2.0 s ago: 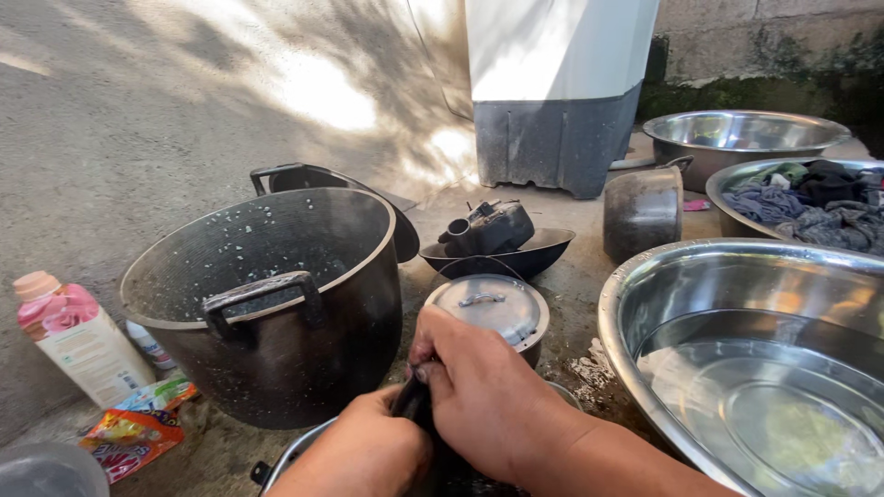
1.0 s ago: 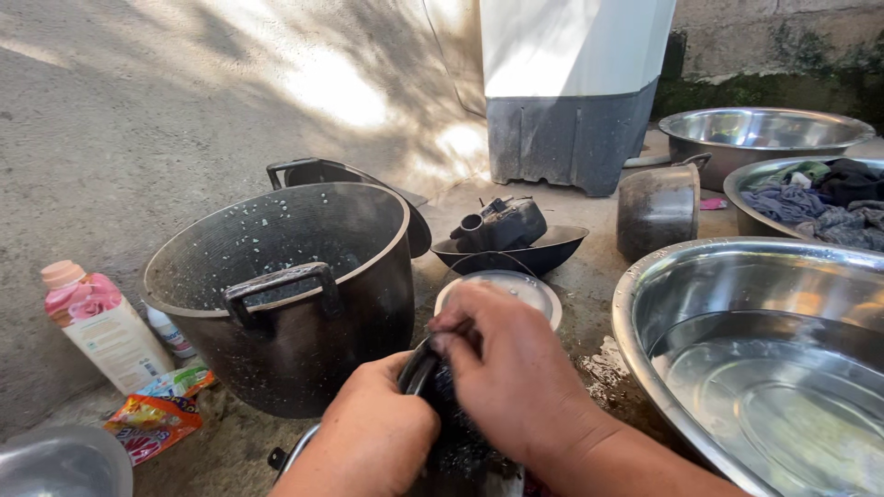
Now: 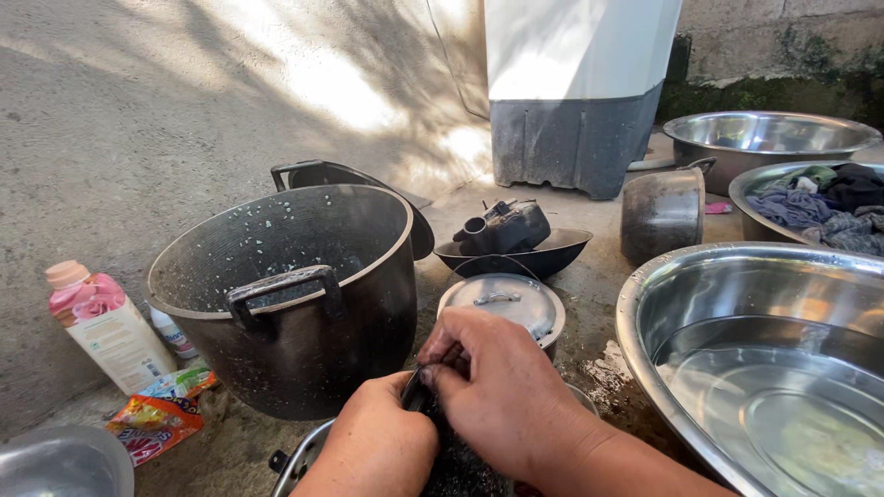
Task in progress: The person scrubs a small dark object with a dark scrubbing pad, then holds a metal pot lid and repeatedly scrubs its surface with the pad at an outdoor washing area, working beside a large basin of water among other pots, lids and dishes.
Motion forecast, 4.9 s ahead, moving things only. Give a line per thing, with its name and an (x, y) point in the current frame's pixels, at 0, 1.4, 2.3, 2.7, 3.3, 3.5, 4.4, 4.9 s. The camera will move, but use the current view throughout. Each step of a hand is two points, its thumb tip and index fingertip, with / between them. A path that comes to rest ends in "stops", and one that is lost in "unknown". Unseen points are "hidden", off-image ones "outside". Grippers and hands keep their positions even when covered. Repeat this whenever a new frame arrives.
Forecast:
metal pot lid: (439, 445) (476, 421) (474, 416) (431, 442) (477, 421) (469, 416) (462, 423) (455, 427)
dark mesh scrubbing pad: (456, 449) (523, 421) (520, 409) (460, 453) (508, 415) (524, 408) (496, 414) (489, 421)
left hand: (428, 419)/(446, 389) (446, 435)/(483, 380) (438, 423)/(461, 366) (429, 401)/(443, 374) (450, 426)/(479, 378) (451, 408)/(470, 392) (440, 418)/(462, 371) (437, 407)/(460, 366)
right hand: (432, 373)/(441, 363) (500, 330)/(504, 325) (488, 318)/(489, 325) (439, 360)/(439, 358) (494, 327)/(497, 323) (508, 326)/(507, 323) (463, 315)/(475, 300) (477, 333)/(472, 318)

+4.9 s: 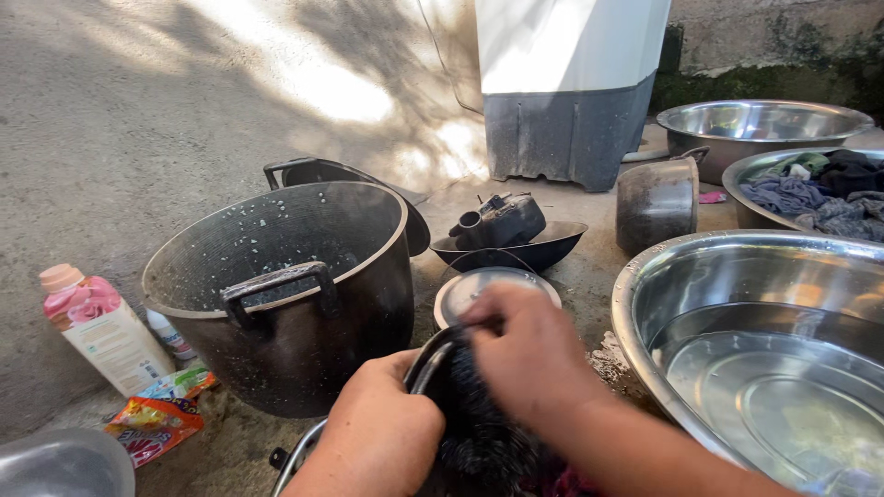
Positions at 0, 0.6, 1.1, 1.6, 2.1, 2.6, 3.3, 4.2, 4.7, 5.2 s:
metal pot lid: (453, 421) (478, 411) (466, 405) (462, 416) (454, 407) (456, 411) (479, 400) (446, 423) (443, 422) (508, 469)
dark mesh scrubbing pad: (486, 414) (520, 394) (508, 395) (501, 406) (496, 407) (487, 403) (532, 387) (467, 419) (479, 418) (537, 469)
left hand: (434, 401)/(457, 360) (449, 401)/(469, 361) (445, 421)/(461, 369) (440, 415)/(460, 374) (422, 416)/(448, 360) (424, 412)/(452, 360) (449, 414)/(474, 374) (425, 416)/(445, 373) (419, 436)/(439, 380) (503, 463)/(498, 450)
right hand: (474, 327)/(468, 312) (475, 312)/(484, 312) (484, 314)/(494, 311) (468, 303)/(474, 296) (469, 312)/(475, 314) (468, 312)/(468, 301) (513, 307)/(516, 307) (453, 336)/(450, 333) (463, 334)/(465, 332) (523, 449)/(521, 414)

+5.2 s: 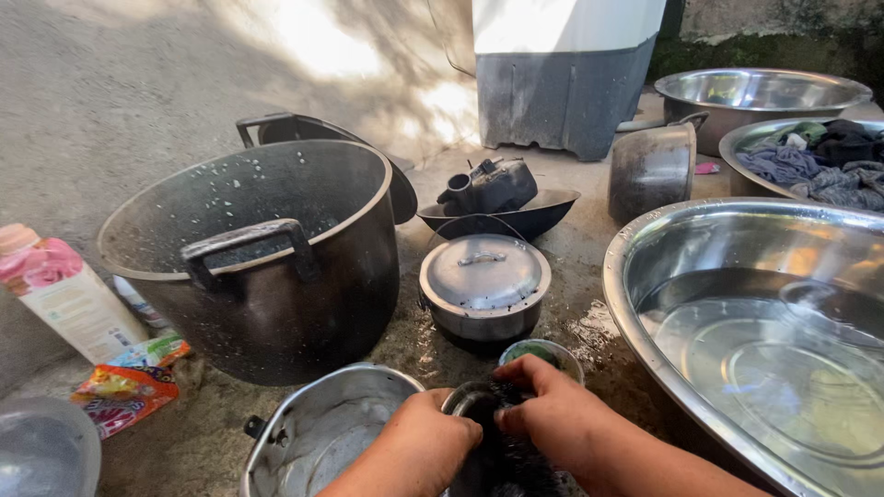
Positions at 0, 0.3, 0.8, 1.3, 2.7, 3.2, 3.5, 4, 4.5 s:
metal pot lid: (483, 439) (485, 435) (498, 471) hidden (514, 463) (557, 480) (566, 485) (559, 479) (511, 481)
dark mesh scrubbing pad: (514, 439) (517, 429) (521, 447) (534, 448) (543, 448) (556, 441) (550, 439) (548, 426) (532, 405)
left hand: (478, 433)/(474, 420) (470, 421)/(481, 383) (493, 416)/(487, 391) (494, 444)/(499, 394) (490, 442)/(507, 437) (513, 452)/(524, 449) (530, 456)/(537, 455) (524, 451)/(533, 458) (484, 487)/(476, 476)
right hand: (500, 419)/(499, 384) (512, 441)/(516, 388) (504, 399)/(512, 377) (534, 434)/(527, 421) (544, 482)/(545, 466) (563, 452)/(561, 421) (548, 477)/(546, 425) (556, 450)/(553, 410) (516, 437)/(510, 375)

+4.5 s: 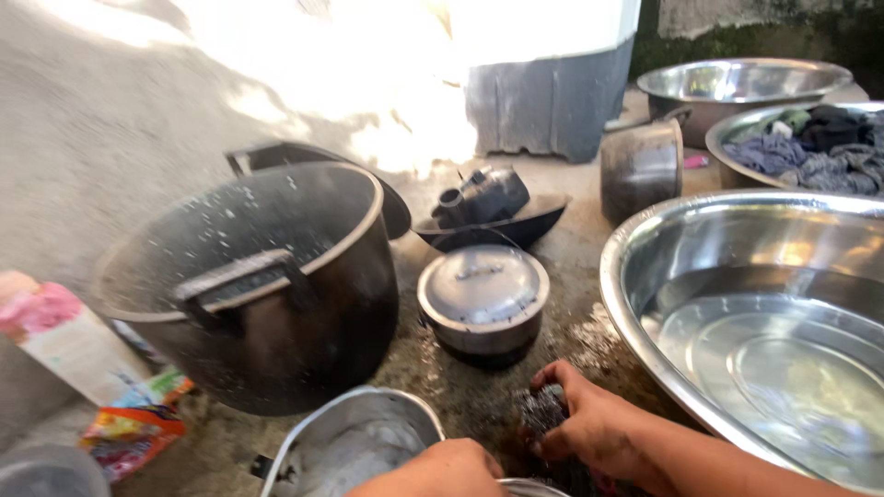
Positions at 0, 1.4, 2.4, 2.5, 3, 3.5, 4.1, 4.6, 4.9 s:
metal pot lid: (528, 490) (433, 398) (437, 392) (415, 412) (412, 406) (417, 401) (390, 387) (394, 386) (396, 382)
dark mesh scrubbing pad: (543, 411) (461, 330) (484, 348) (423, 322) (421, 316) (443, 318) (433, 327) stops
left hand: outside/(493, 488) (413, 362)/(445, 315) (403, 363)/(439, 312) (385, 359)/(411, 313) (388, 333)/(413, 314) (370, 296)/(377, 324) (348, 279)/(352, 316) (356, 256)/(358, 312) (354, 252)/(353, 313)
right hand: (529, 445)/(519, 383) (419, 283)/(425, 285) (439, 276)/(445, 290) (397, 308)/(410, 315) (393, 307)/(407, 308) (413, 298)/(428, 305) (419, 313)/(436, 311) (405, 314)/(420, 315) (397, 297)/(416, 298)

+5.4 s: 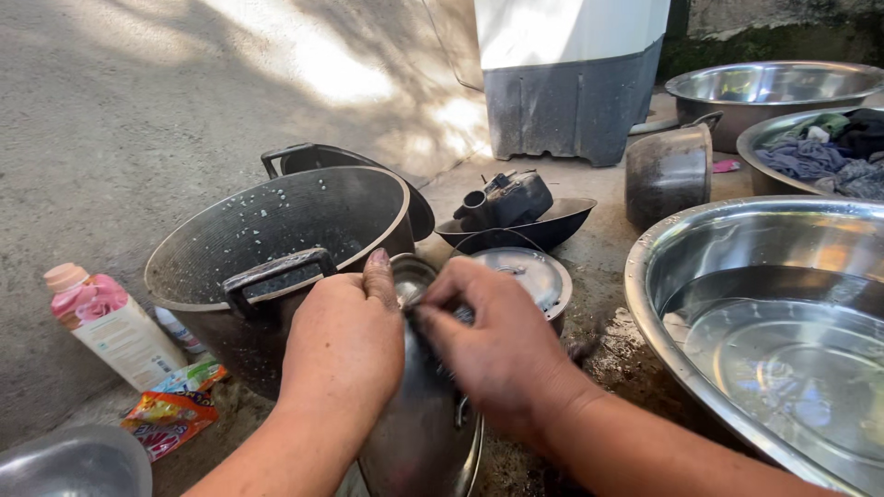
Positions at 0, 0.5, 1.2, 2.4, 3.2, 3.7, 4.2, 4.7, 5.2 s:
metal pot lid: (425, 387) (417, 409) (436, 412) (420, 386) (415, 371) (401, 362) (409, 356) (405, 379) (412, 373)
dark mesh scrubbing pad: (445, 324) (439, 335) (451, 329) (445, 329) (454, 340) (477, 366) (486, 391) (471, 384) (483, 408)
left hand: (383, 250)/(389, 323) (383, 267)/(392, 323) (441, 388)/(464, 355) (407, 333)/(423, 306) (382, 285)/(412, 292) (378, 274)/(409, 280) (394, 276)/(422, 275) (382, 352)/(412, 350) (412, 335)/(431, 315)
right hand: (428, 315)/(437, 319) (416, 326)/(427, 324) (442, 319)/(450, 315) (427, 314)/(424, 317) (446, 307)/(453, 308) (438, 318)/(439, 323) (458, 305)/(456, 316) (438, 324)/(440, 327) (439, 300)/(435, 302)

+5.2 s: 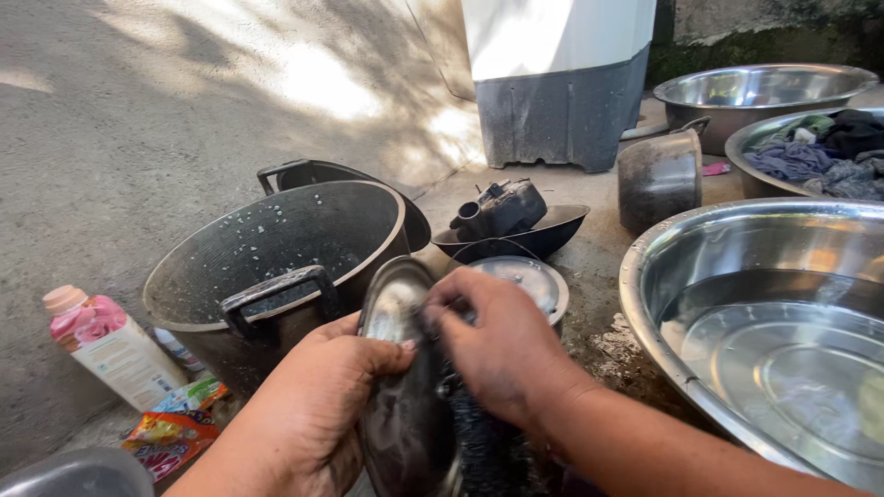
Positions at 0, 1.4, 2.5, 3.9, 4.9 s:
metal pot lid: (409, 380) (402, 401) (426, 403) (408, 420) (408, 423)
dark mesh scrubbing pad: (481, 414) (444, 421) (484, 416) (443, 435) (433, 411)
left hand: (409, 341)/(428, 321) (425, 375)/(443, 347) (431, 406)/(452, 341) (416, 369)/(438, 342) (419, 384)/(437, 369)
right hand: (436, 306)/(432, 308) (407, 322)/(413, 316) (421, 295)/(424, 306) (403, 341)/(409, 327) (399, 351)/(402, 352)

